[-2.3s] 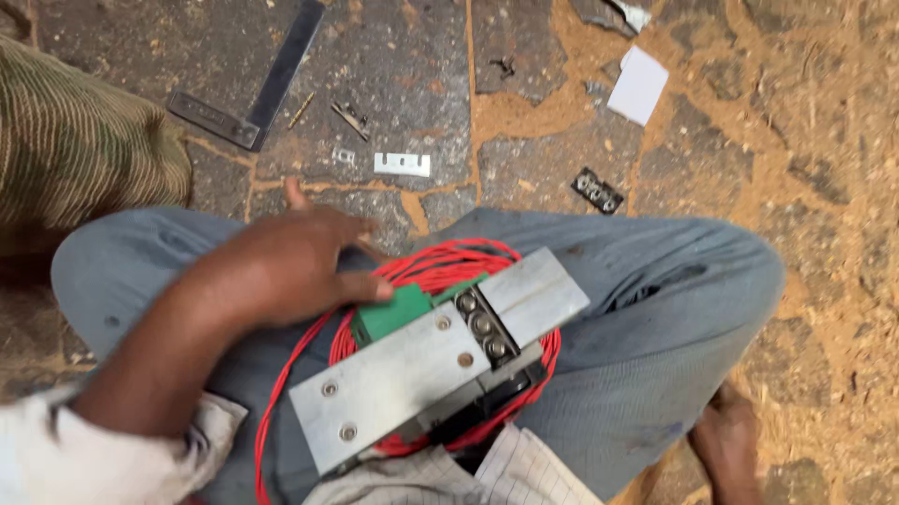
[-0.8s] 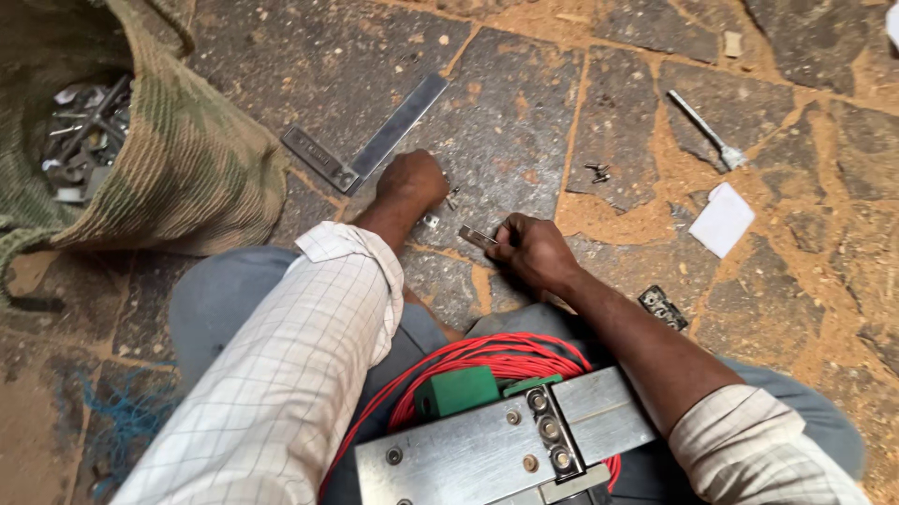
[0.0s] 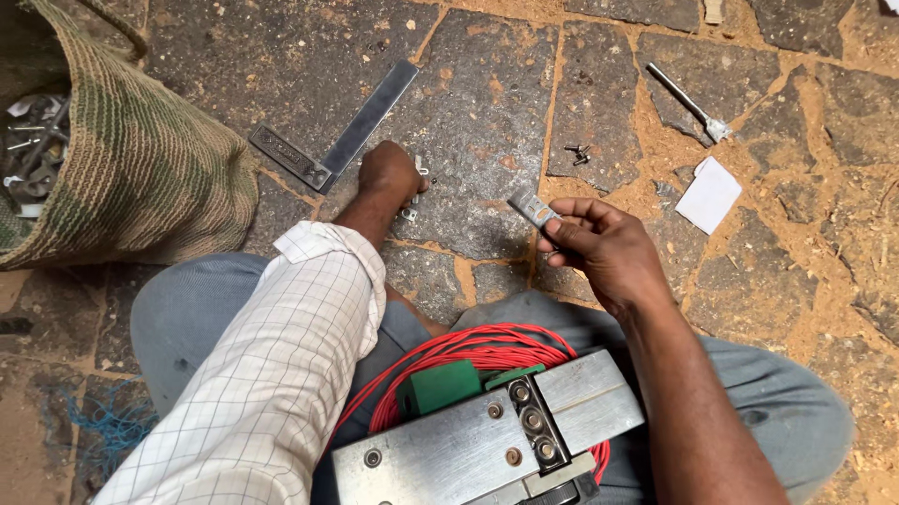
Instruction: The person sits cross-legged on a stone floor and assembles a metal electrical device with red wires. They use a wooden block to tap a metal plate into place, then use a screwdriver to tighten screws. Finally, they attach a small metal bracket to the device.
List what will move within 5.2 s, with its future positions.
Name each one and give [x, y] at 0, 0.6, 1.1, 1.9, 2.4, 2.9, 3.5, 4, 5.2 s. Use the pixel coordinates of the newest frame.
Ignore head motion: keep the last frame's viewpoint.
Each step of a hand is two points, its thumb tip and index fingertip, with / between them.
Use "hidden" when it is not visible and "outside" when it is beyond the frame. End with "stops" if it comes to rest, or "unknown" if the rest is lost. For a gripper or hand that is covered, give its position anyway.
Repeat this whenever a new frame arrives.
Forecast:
slotted silver planer blade: [535, 212] [532, 206] [529, 204] [559, 183] [581, 174] [581, 187] [532, 224] [752, 225] [670, 232]
narrow dark metal bracket with tabs: [420, 168] [425, 167] [420, 155] [508, 177] [531, 189] [548, 200] [521, 177] [585, 214] [507, 190]
left hand: [434, 178]/[402, 168] [423, 178]/[401, 168] [427, 173]/[397, 166] [483, 142]/[527, 149] [524, 162]/[547, 157] [544, 193]/[559, 173] [526, 165]/[532, 158] [581, 201]/[609, 205] [547, 205]/[544, 205]
right hand: [558, 224]/[554, 209] [554, 218]/[551, 202] [549, 215]/[544, 199] [581, 202]/[587, 179] [597, 188]/[614, 167] [587, 191]/[596, 190] [549, 242]/[547, 237] [763, 223]/[779, 213] [706, 216]/[707, 210]

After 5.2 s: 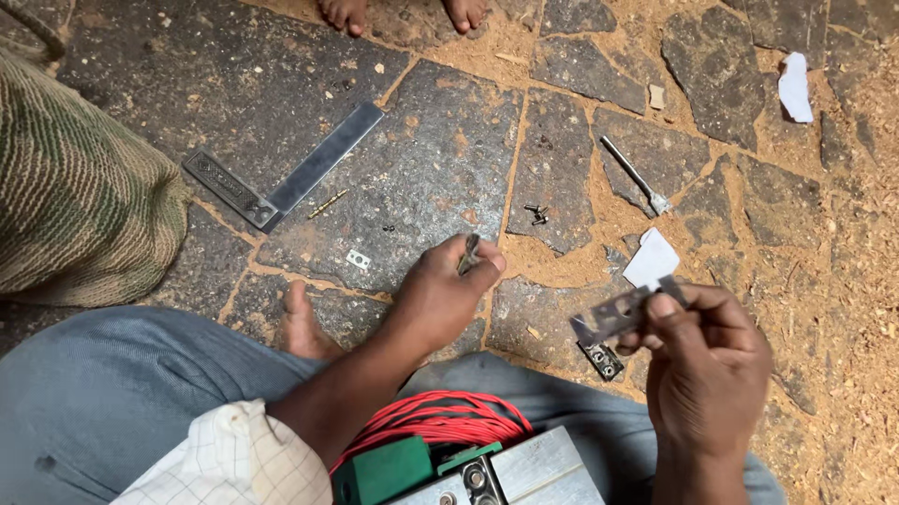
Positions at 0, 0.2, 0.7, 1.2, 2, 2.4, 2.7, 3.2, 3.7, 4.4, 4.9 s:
slotted silver planer blade: [625, 311] [598, 299] [555, 325] [562, 276] [529, 276] [539, 293] [536, 293] [524, 304] [514, 308] [311, 87] [358, 85]
narrow dark metal bracket with tabs: [468, 254] [510, 269] [546, 292] [522, 266] [510, 266] [525, 278] [524, 280] [516, 290] [506, 297] [285, 88] [337, 89]
left hand: [505, 269]/[501, 267] [512, 280]/[538, 273] [523, 305]/[568, 291] [515, 268]/[524, 249] [513, 265]/[515, 263] [520, 285]/[514, 277] [518, 290]/[510, 283] [511, 299]/[505, 291] [505, 302]/[501, 300] [300, 93]/[305, 89] [335, 89]/[340, 99]
right hand: [659, 300]/[660, 293] [635, 300]/[635, 292] [583, 294]/[573, 282] [560, 308]/[566, 311] [539, 306]/[560, 275] [538, 293]/[540, 279] [539, 295]/[540, 279] [536, 295]/[532, 293] [529, 298]/[521, 295] [450, 253]/[451, 241] [372, 223]/[371, 210]

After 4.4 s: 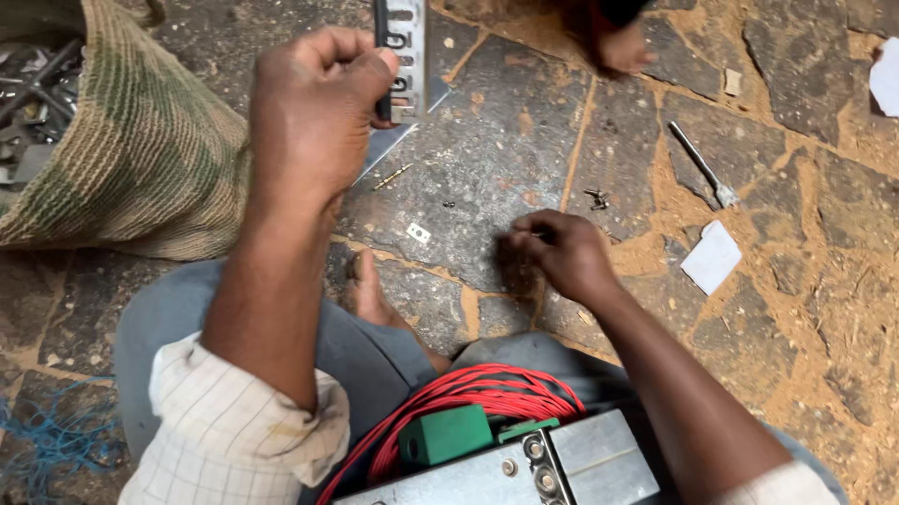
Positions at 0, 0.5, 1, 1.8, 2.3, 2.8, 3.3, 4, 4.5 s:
slotted silver planer blade: [407, 59] [448, 58] [501, 141] [595, 248] [606, 236] [606, 236] [610, 242] [602, 244] [602, 245]
narrow dark metal bracket with tabs: [384, 59] [426, 62] [487, 138] [582, 243] [583, 242] [586, 239] [588, 246] [580, 249] [582, 249]
left hand: [399, 64]/[400, 61] [425, 62]/[428, 72] [489, 139]/[485, 144] [579, 261]/[568, 256] [578, 256]/[565, 248] [583, 259]/[573, 247] [581, 265]/[572, 244] stops
right hand: [512, 233]/[511, 221] [438, 198]/[437, 185] [534, 219]/[532, 214] [586, 265]/[593, 249] [589, 262]/[600, 248] [587, 262]/[603, 250] [590, 260]/[605, 257] [586, 261]/[598, 266] [583, 265]/[598, 262]

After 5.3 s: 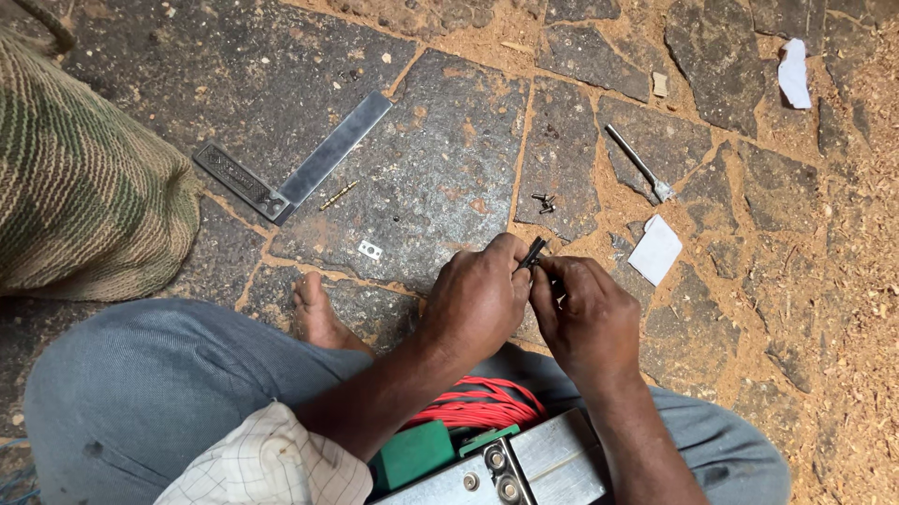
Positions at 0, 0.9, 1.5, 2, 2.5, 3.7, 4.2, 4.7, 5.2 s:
slotted silver planer blade: [545, 251] [552, 259] [550, 259] [549, 258] [548, 253] [481, 150] [509, 169] [489, 157] [509, 209]
narrow dark metal bracket with tabs: [531, 254] [534, 267] [534, 266] [534, 265] [532, 260] [468, 164] [492, 163] [469, 150] [491, 200]
tiny dark screw: hidden hidden hidden hidden hidden hidden [502, 160] [480, 143] [503, 195]
left hand: [529, 274]/[520, 254] [527, 288]/[526, 270] [530, 290]/[526, 269] [528, 284]/[524, 272] [532, 284]/[524, 265] [473, 190]/[471, 179] [501, 181]/[492, 166] [480, 162]/[468, 147] [503, 219]/[497, 199]
right hand: [535, 275]/[546, 267] [535, 279]/[549, 279] [537, 281]/[545, 275] [535, 282]/[546, 277] [534, 279]/[550, 273] [473, 165]/[501, 183] [332, 143]/[346, 105] [357, 160]/[370, 115] [618, 462]/[586, 433]

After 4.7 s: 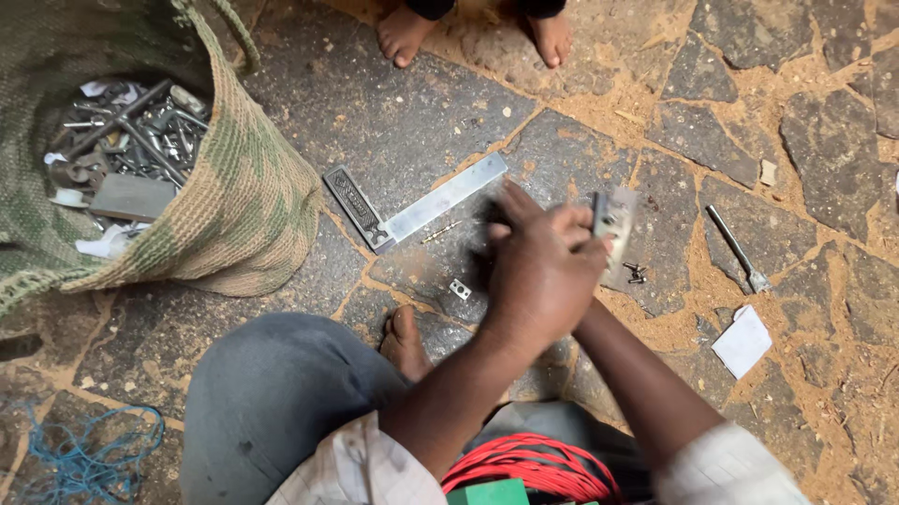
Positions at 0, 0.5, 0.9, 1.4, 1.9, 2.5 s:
slotted silver planer blade: [618, 236] [625, 287] [644, 326] [652, 334] stops
narrow dark metal bracket with tabs: [598, 224] [608, 275] [630, 321] [636, 336] stops
tiny dark screw: [611, 220] [621, 272] [638, 327] hidden hidden hidden
left hand: [610, 239]/[596, 220] [619, 297]/[612, 273] [631, 342]/[626, 321] [633, 359]/[633, 325] [634, 361]/[633, 334] [635, 358]/[630, 335]
right hand: [485, 214]/[501, 172] outside [655, 361]/[670, 349] [649, 357]/[657, 346] stops

